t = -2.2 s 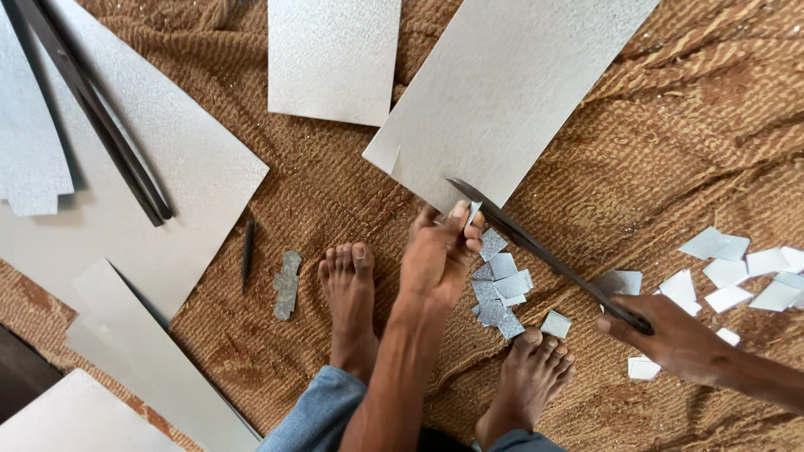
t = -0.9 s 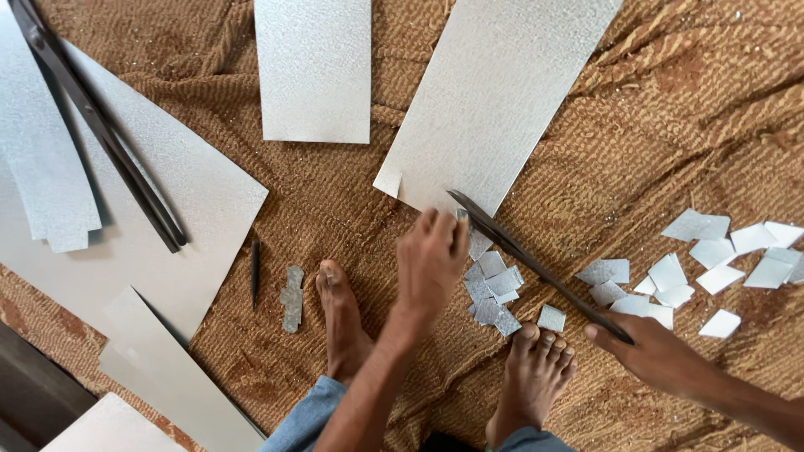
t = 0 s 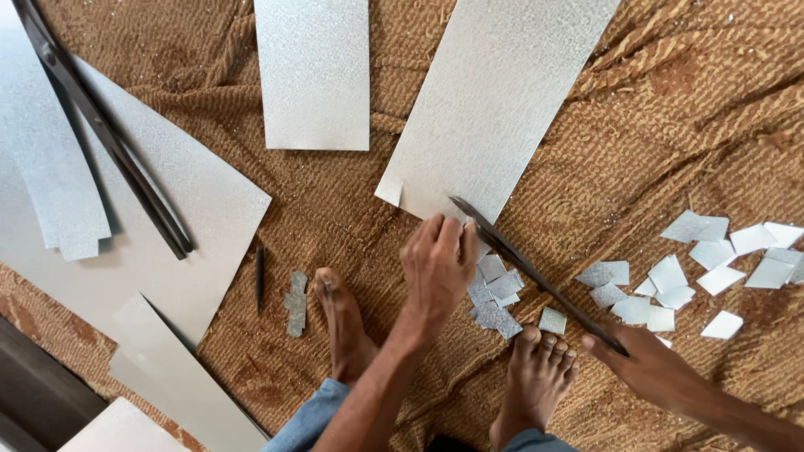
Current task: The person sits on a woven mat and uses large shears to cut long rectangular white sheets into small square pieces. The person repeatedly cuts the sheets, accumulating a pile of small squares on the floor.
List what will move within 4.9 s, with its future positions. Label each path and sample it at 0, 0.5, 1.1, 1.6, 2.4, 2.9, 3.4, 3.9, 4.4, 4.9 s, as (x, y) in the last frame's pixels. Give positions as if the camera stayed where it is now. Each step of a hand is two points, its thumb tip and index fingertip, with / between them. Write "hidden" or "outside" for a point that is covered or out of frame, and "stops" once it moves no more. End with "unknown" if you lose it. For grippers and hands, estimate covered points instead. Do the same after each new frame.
large dark metal shears: (525, 264) (621, 332) (619, 281) (662, 278) (677, 321) (672, 332) (637, 331) (647, 308) (651, 308) (641, 303)
long silver sheet with notched corners: (502, 90) (584, 115) (506, 51) (424, 95) (425, 91) (459, 107) (488, 102) (475, 103) (480, 104) (501, 106)
left hand: (474, 219)/(462, 228) (468, 212)/(482, 207) (525, 199)/(518, 195) (543, 220)/(537, 217) (565, 237)/(569, 247) (595, 234)/(592, 249) (655, 219)/(651, 220) (653, 232)/(647, 232) (652, 235)/(646, 238) (657, 235)/(653, 237)
right hand: (585, 341)/(593, 340) (587, 416)/(579, 435) (596, 371)/(584, 372) (599, 386)/(597, 369) (517, 336)/(528, 335) (516, 337)/(523, 335) (574, 424)/(598, 391) (581, 415)/(602, 364) (594, 403)/(585, 376) (588, 382)/(576, 382)

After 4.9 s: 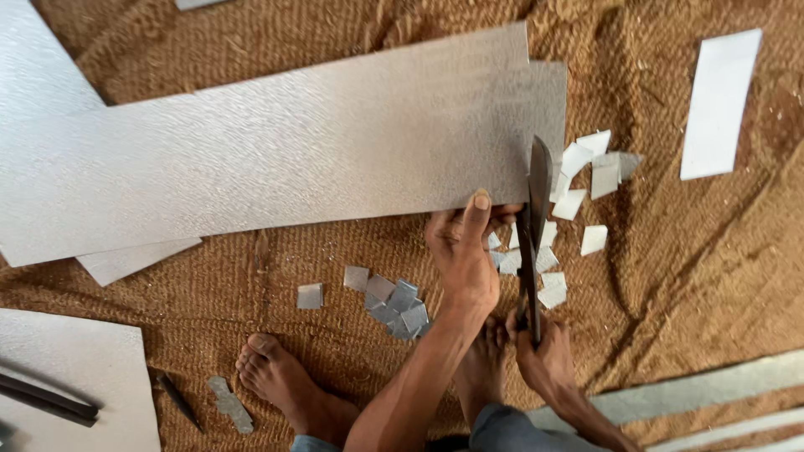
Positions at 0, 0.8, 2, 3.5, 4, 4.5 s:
large dark metal shears: (533, 239) (540, 233) (581, 289) (668, 340) stops
long silver sheet with notched corners: (283, 151) (266, 163) (250, 170) outside outside hidden
long rectangular silver sheet: (31, 69) (31, 69) (31, 69) (31, 69) (31, 69) outside
left hand: (482, 201)/(487, 199) (497, 207)/(481, 197) (492, 211)/(485, 202) (723, 238)/(658, 139) (493, 180)/(502, 163) (130, 232)/(24, 244)
right hand: (524, 329)/(516, 332) (530, 373)/(530, 326) (577, 403)/(574, 342) (773, 303)/(728, 246) (486, 319)/(504, 288) (489, 258)/(495, 236)

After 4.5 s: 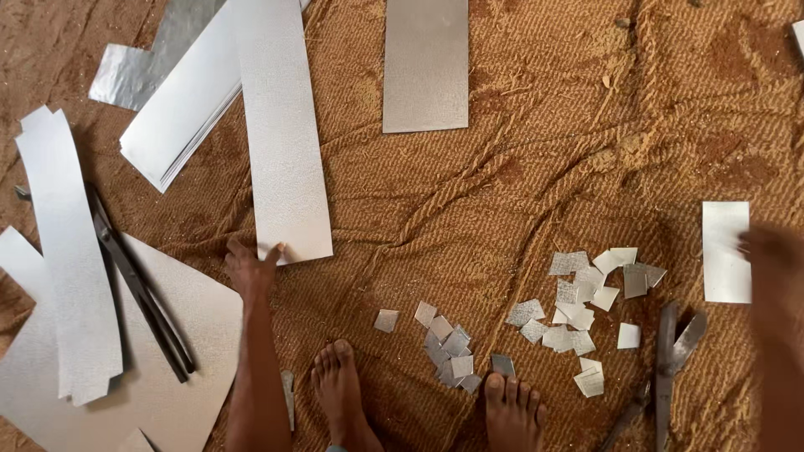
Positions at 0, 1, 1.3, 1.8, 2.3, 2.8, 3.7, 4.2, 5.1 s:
long rectangular silver sheet: (281, 119) (394, 149) (437, 146) (417, 204) (391, 99) (414, 64) (425, 79) (428, 91) (482, 141)
long rectangular gray metal sheet: (426, 63) (489, 138) hidden hidden hidden hidden hidden hidden hidden
left hand: (287, 248)/(232, 236) (409, 273)/(394, 238) (440, 271)/(422, 239) (452, 268)/(441, 244) (420, 227)/(428, 214) (435, 219)/(416, 201) (439, 226)/(419, 203) (438, 230)/(425, 215) (509, 269)/(517, 270)
right hand: (530, 322)/(538, 309) (526, 252)/(520, 241) (534, 264)/(544, 241) (478, 223)/(491, 189) (507, 217)/(516, 194) (511, 212)/(519, 195) (515, 218)/(519, 200) (520, 221)/(523, 201) (499, 418)/(501, 392)

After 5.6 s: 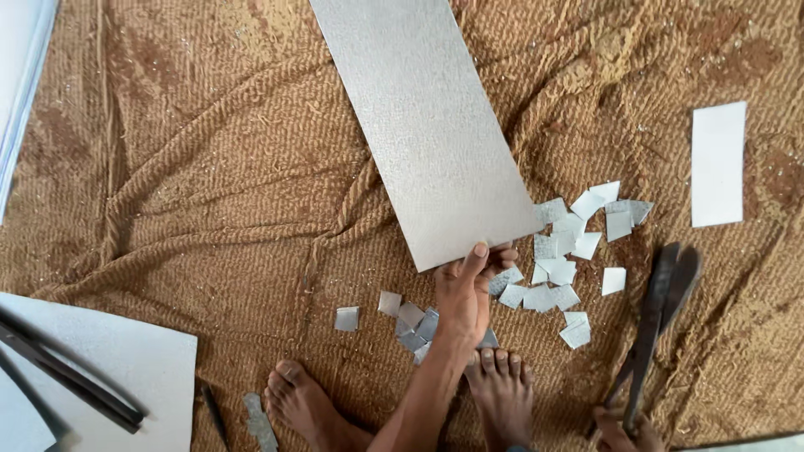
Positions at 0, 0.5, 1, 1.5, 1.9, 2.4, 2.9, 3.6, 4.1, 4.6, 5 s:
large dark metal shears: (647, 333) (623, 312) (574, 318) (553, 251) (535, 240) (529, 231) (526, 233) (524, 259) (510, 315) (466, 292) (472, 289)
long rectangular silver sheet: (421, 126) (436, 123) (446, 130) (449, 143) (451, 149) (451, 156) (449, 156) (446, 147) (440, 155) (446, 162) (448, 166)
left hand: (485, 246)/(490, 242) (512, 233)/(511, 230) (520, 237)/(512, 237) (520, 245)/(513, 248) (516, 247)/(509, 244) (513, 251)/(509, 246) (509, 253)/(503, 246) (449, 254)/(460, 268) (429, 254)/(441, 265) (429, 253)/(444, 270) (430, 257)/(446, 271)
right hand: (490, 387)/(484, 354) (527, 409)/(521, 365) (581, 446)/(579, 408) (588, 399)/(572, 371) (563, 391)/(567, 371) (545, 389)/(559, 405) (541, 389)/(555, 418) (559, 381)/(561, 389) (593, 412)/(587, 371) (571, 401)/(569, 394) (565, 380)/(579, 389)

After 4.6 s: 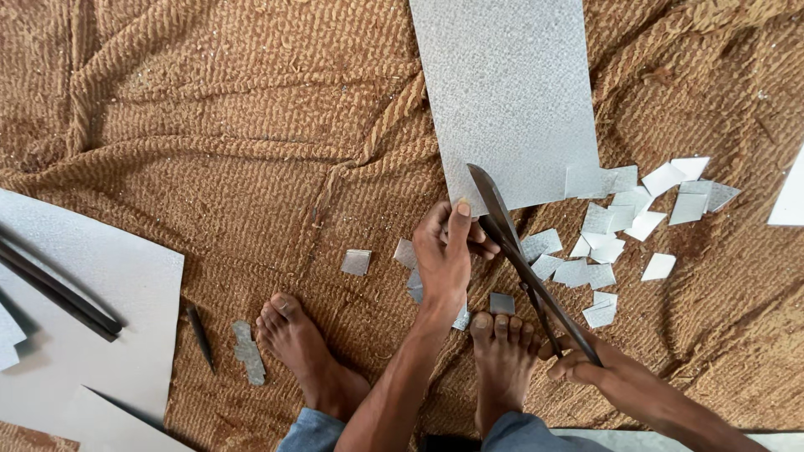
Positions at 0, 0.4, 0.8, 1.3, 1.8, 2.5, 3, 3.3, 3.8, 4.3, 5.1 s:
large dark metal shears: (523, 264) (525, 265) (516, 271) (515, 266) (520, 257) (496, 238) (487, 226) (483, 229) (489, 236) (484, 235) (473, 227)
long rectangular silver sheet: (506, 94) (508, 100) (507, 106) (506, 101) (507, 94) (363, 91) (359, 112) (358, 113) (356, 129) (358, 135) (364, 129)
left hand: (463, 204)/(475, 225) (463, 208)/(477, 227) (464, 212)/(478, 232) (464, 212)/(477, 229) (472, 217)/(481, 225) (277, 216)/(287, 218) (353, 220)/(353, 224) (356, 221)/(357, 229) (360, 223)/(358, 237) (361, 224)/(363, 226) (369, 234)/(357, 216)
right hand: (569, 372)/(565, 364) (568, 352)/(573, 358) (549, 359)/(557, 346) (546, 356)/(557, 345) (563, 357)/(565, 354) (586, 300)/(565, 260) (582, 288)/(568, 247) (576, 298)/(555, 248) (587, 297)/(579, 273) (595, 276)/(589, 278) (573, 284)/(558, 260)

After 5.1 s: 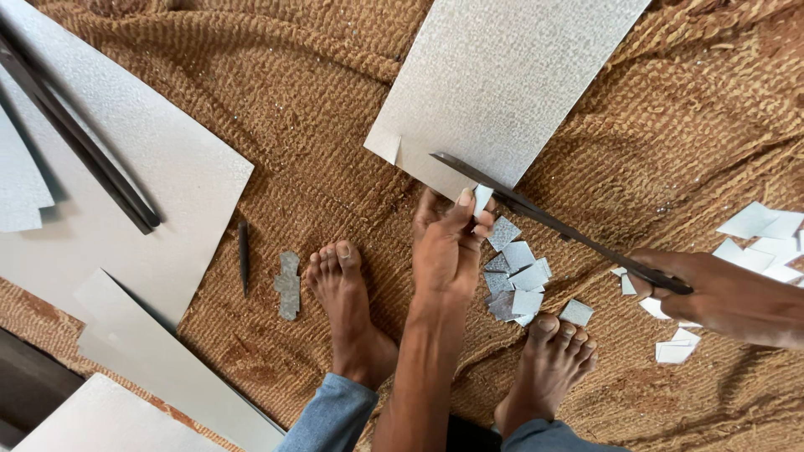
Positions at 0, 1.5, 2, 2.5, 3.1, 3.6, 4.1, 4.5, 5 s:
large dark metal shears: (550, 221) (669, 310) (652, 275) (709, 332) (754, 294) (758, 297) (737, 296) (740, 293) (752, 293)
long rectangular silver sheet: (502, 78) (704, 122) (578, 24) outside outside outside (771, 0) outside outside
left hand: (466, 199)/(452, 175) (622, 219)/(601, 207) (590, 217)/(566, 225) outside/(793, 217) outside outside outside outside outside
right hand: (650, 311)/(634, 281) (610, 415)/(584, 391) (640, 386)/(634, 348) (616, 410)/(646, 369) (636, 382)/(639, 347) (642, 384)/(641, 346) (626, 370)/(614, 363) (636, 374)/(626, 363) (628, 391)/(634, 349)

